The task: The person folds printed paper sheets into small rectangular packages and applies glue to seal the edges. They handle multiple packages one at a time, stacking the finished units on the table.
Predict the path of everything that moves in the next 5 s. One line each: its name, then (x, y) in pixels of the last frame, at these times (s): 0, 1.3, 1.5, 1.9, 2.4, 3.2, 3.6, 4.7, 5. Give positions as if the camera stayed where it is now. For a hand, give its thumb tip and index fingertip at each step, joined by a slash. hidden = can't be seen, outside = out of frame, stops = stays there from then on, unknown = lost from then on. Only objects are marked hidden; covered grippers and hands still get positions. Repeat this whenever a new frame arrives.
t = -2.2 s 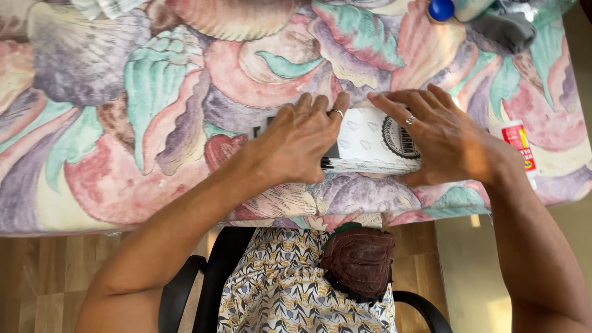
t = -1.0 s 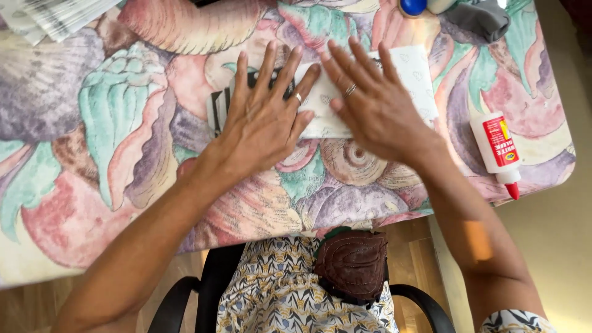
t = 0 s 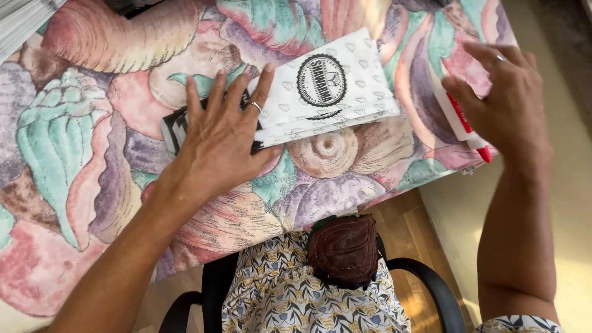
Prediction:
stack of printed shawarma wrappers: (285, 102) (282, 69) (270, 74) stops
white glue bottle with red tip: (460, 116) (502, 78) (516, 85) (512, 117) (473, 160) (451, 156) (352, 172) (448, 112) (448, 112)
printed shawarma paper wrapper: hidden hidden (289, 99) (311, 157) (308, 155) (314, 155) (311, 151) stops
left hand: (284, 152)/(267, 67) (280, 104)/(275, 82) (286, 128)/(279, 128) (301, 195)/(302, 183) (299, 183)/(297, 174) (298, 157)/(294, 164) (300, 153)/(296, 158) (278, 199)/(275, 189) (274, 194)/(275, 186)
right hand: (448, 79)/(464, 44) (499, 77)/(515, 65) (514, 80)/(523, 81) (531, 116)/(530, 105) (467, 167)/(511, 150) (448, 160)/(482, 170) (351, 181)/(379, 165) (386, 168)/(383, 164) (380, 162)/(380, 163)

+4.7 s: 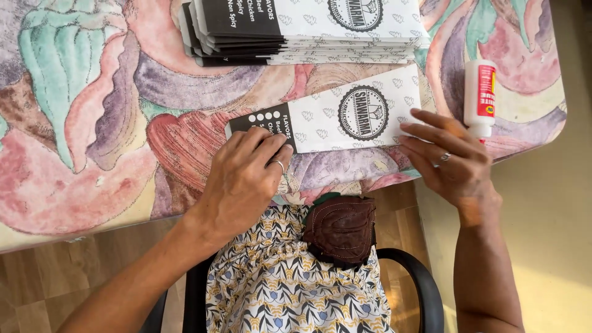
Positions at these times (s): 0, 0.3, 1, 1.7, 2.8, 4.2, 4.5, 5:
white glue bottle with red tip: (481, 96) (481, 96) (481, 96) (481, 96) (481, 96) (489, 130) (489, 131) (398, 131)
printed shawarma paper wrapper: (326, 118) (326, 117) (323, 119) (321, 118) (96, 88) (98, 93) stops
left hand: (284, 163)/(284, 151) (282, 157)/(284, 148) (284, 172)/(283, 150) (278, 143)/(226, 97) (96, 109)/(39, 74) (266, 116)/(264, 107) (265, 111)/(261, 107) (267, 103)/(263, 108)
right hand: (401, 147)/(400, 142) (397, 140)/(397, 140) (362, 129)/(360, 77) (357, 143)/(381, 71) (351, 138)/(355, 116) (468, 139)/(492, 128) (471, 138)/(496, 132) (392, 141)/(414, 149)

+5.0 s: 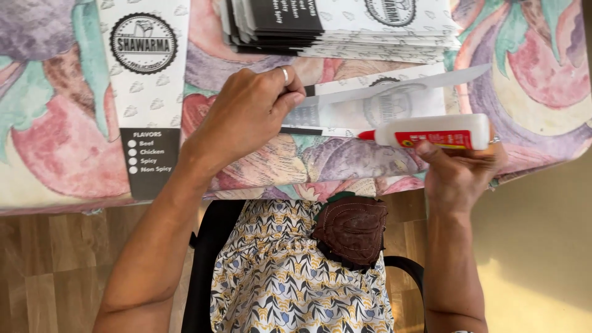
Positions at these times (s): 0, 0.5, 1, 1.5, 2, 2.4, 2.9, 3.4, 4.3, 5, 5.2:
white glue bottle with red tip: (430, 134) (310, 122) (497, 106) (506, 100) (506, 100) (506, 100) (506, 100) (506, 100) (498, 114) (506, 130) (515, 134)
printed shawarma paper wrapper: (350, 106) (362, 90) (351, 104) (350, 103) (351, 102) (353, 111) (354, 109) (343, 139) (148, 87) stops
left hand: (302, 97)/(298, 102) (294, 95)/(291, 100) (300, 131)/(304, 125) (302, 133)/(300, 126) (307, 151)/(305, 129) (321, 148)/(301, 137) (344, 145)/(293, 80) (329, 179)/(312, 140) (305, 135)/(307, 108) (295, 100)/(293, 96) (297, 100)/(293, 96)
right hand: (419, 145)/(441, 155) (306, 134)/(331, 120) (511, 102)/(530, 91) (412, 132)/(414, 134) (378, 118)/(375, 100) (379, 136)/(397, 75) (382, 144)/(418, 71) (416, 35)/(431, 6) (494, 118)/(523, 96) (488, 141)/(528, 137) (499, 143)/(539, 136)

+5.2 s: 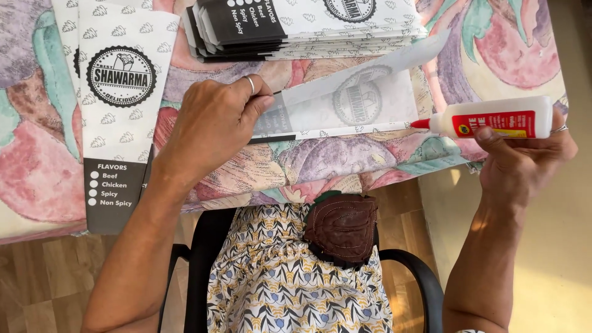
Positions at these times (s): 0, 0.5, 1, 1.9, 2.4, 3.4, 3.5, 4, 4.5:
white glue bottle with red tip: (490, 120) (373, 123) (308, 119) (459, 83) stops
printed shawarma paper wrapper: (322, 107) (319, 97) (315, 91) (320, 104) (324, 103) (319, 104) (317, 104) (313, 116) (102, 81)
left hand: (272, 106)/(268, 102) (274, 100)/(270, 109) (265, 98)/(267, 105) (282, 143)/(282, 134) (283, 150)/(283, 142) (308, 124)/(265, 79) (300, 124)/(251, 83) (336, 184)/(291, 97) (73, 106)/(22, 93)
right hand: (476, 130)/(513, 120) (369, 138)/(396, 105) (313, 133)/(328, 110) (387, 127)/(390, 127) (388, 116)/(387, 121) (354, 125)/(372, 58) (353, 124)/(380, 54) (382, 66)/(420, 25) (347, 61)/(340, 57)

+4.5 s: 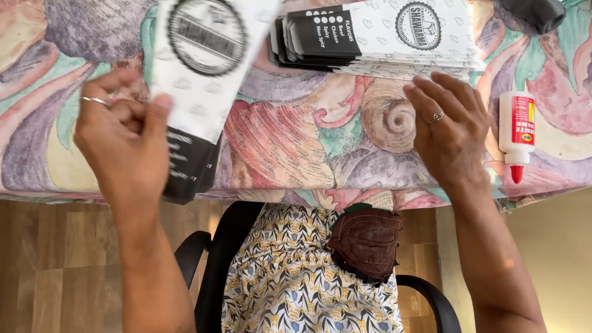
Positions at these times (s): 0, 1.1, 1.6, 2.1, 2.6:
white glue bottle with red tip: (517, 130) (517, 130) (517, 130) (571, 151) (547, 154)
printed shawarma paper wrapper: (199, 79) (201, 91) stops
left hand: (169, 96)/(136, 79) (336, 148)/(340, 141) (335, 149)/(338, 138) (333, 119)/(332, 115) (333, 117)/(329, 108)
right hand: (413, 93)/(407, 88) (443, 154)/(443, 149) (517, 124)/(531, 114) (549, 157)/outside (519, 160)/(553, 156)

